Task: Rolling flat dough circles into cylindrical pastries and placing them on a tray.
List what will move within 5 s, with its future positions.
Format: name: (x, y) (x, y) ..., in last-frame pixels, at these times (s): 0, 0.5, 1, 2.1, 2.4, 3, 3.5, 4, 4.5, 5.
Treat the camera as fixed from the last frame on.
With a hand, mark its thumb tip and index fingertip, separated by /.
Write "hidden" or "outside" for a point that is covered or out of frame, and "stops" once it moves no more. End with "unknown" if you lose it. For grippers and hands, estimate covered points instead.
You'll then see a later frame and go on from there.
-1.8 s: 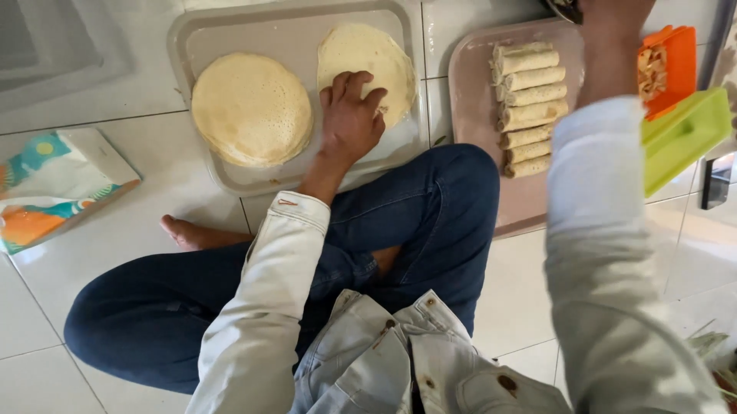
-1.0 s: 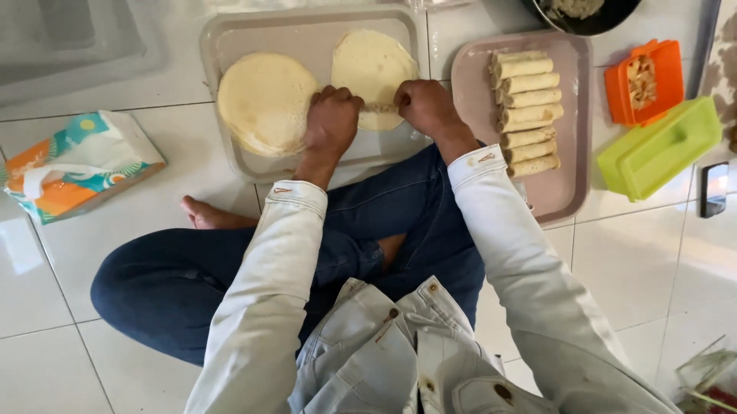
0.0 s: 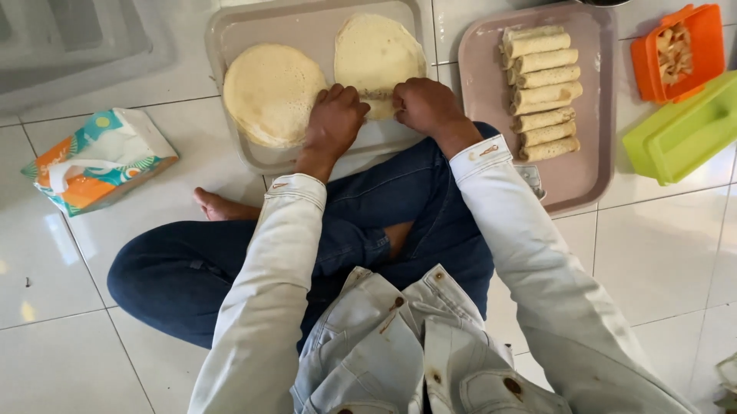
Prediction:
thin dough wrapper with filling: (379, 67) (379, 65) (379, 63) (378, 54) stops
left hand: (360, 118)/(360, 113) (363, 112)/(362, 112) (374, 119)/(368, 112) (362, 84)/(367, 75) (364, 78)/(368, 67) (366, 70)/(368, 62) (402, 111)/(402, 77) (406, 115)/(404, 77) (382, 82)/(386, 65) (327, 89)/(336, 84)
right hand: (399, 116)/(398, 106) (395, 123)/(399, 114) (394, 109)/(398, 107) (394, 81)/(397, 75) (398, 75)/(398, 69) (397, 67)/(398, 64) (441, 63)/(436, 59) (424, 68)/(425, 65) (425, 66)/(425, 50) (415, 65)/(419, 50)

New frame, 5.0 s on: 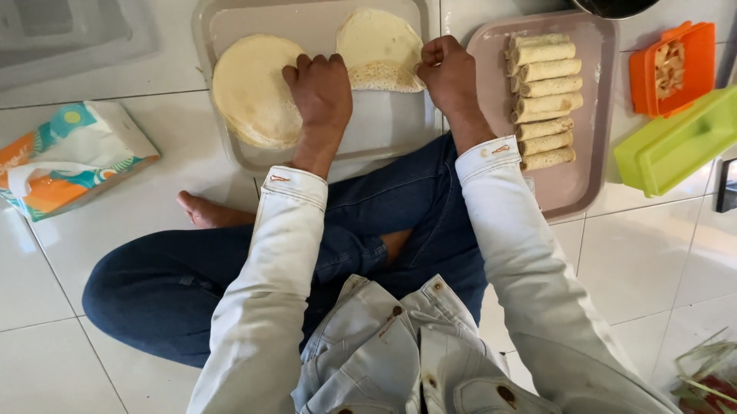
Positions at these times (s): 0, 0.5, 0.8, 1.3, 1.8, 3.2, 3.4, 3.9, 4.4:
left hand: (324, 88)/(334, 84) (329, 88)/(337, 86) (344, 80)/(344, 76) (347, 82)/(333, 57) (360, 83)/(361, 82) (357, 91)/(378, 67) (356, 97)/(380, 70) (361, 92)/(383, 69) (357, 84)/(380, 64)
right hand: (419, 68)/(425, 53) (416, 71)/(422, 61) (424, 67)/(422, 66) (414, 86)/(420, 68) (407, 86)/(407, 71) (408, 82)/(408, 77) (405, 92)/(402, 86) (405, 91)/(402, 80) (405, 94)/(399, 77)

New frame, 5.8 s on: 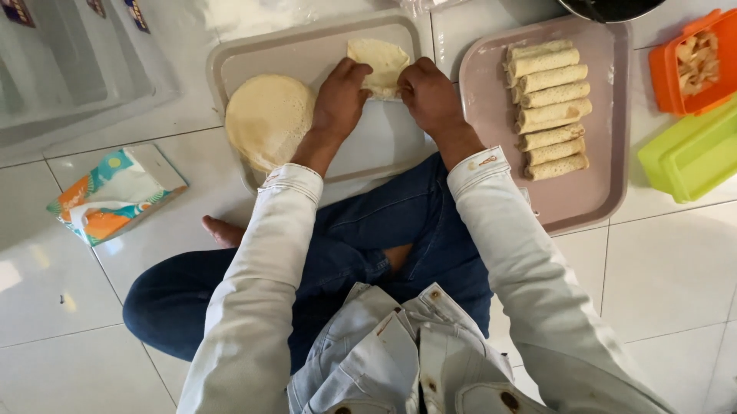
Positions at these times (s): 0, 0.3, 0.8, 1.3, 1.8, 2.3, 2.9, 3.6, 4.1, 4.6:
thin dough wrapper with filling: (382, 69) (382, 70) (380, 68) (380, 68) (380, 62) (380, 55) (381, 45) (420, 70) (593, 202) (571, 209)
left hand: (365, 93)/(371, 72) (360, 90)/(369, 78) (362, 85)/(364, 78) (359, 79)/(365, 70) (351, 64)/(363, 60) (360, 64)/(362, 45) (363, 55)/(367, 30) (396, 72)/(404, 57) (582, 209)/(575, 193) (559, 209)/(547, 216)
right hand: (406, 89)/(402, 86) (404, 83)/(398, 83) (405, 94)/(397, 86) (409, 83)/(400, 75) (407, 74)/(399, 62) (408, 72)/(400, 57) (402, 55)/(398, 36) (440, 89)/(444, 60) (621, 202)/(614, 190) (598, 206)/(588, 209)

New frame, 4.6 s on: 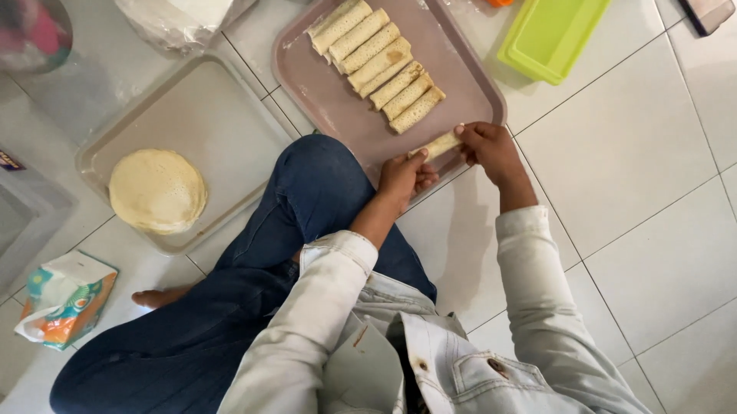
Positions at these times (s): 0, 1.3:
thin dough wrapper with filling: (439, 145) (424, 124)
left hand: (425, 150)/(425, 160) (413, 137)/(420, 144)
right hand: (457, 130)/(457, 136) (437, 111)/(447, 109)

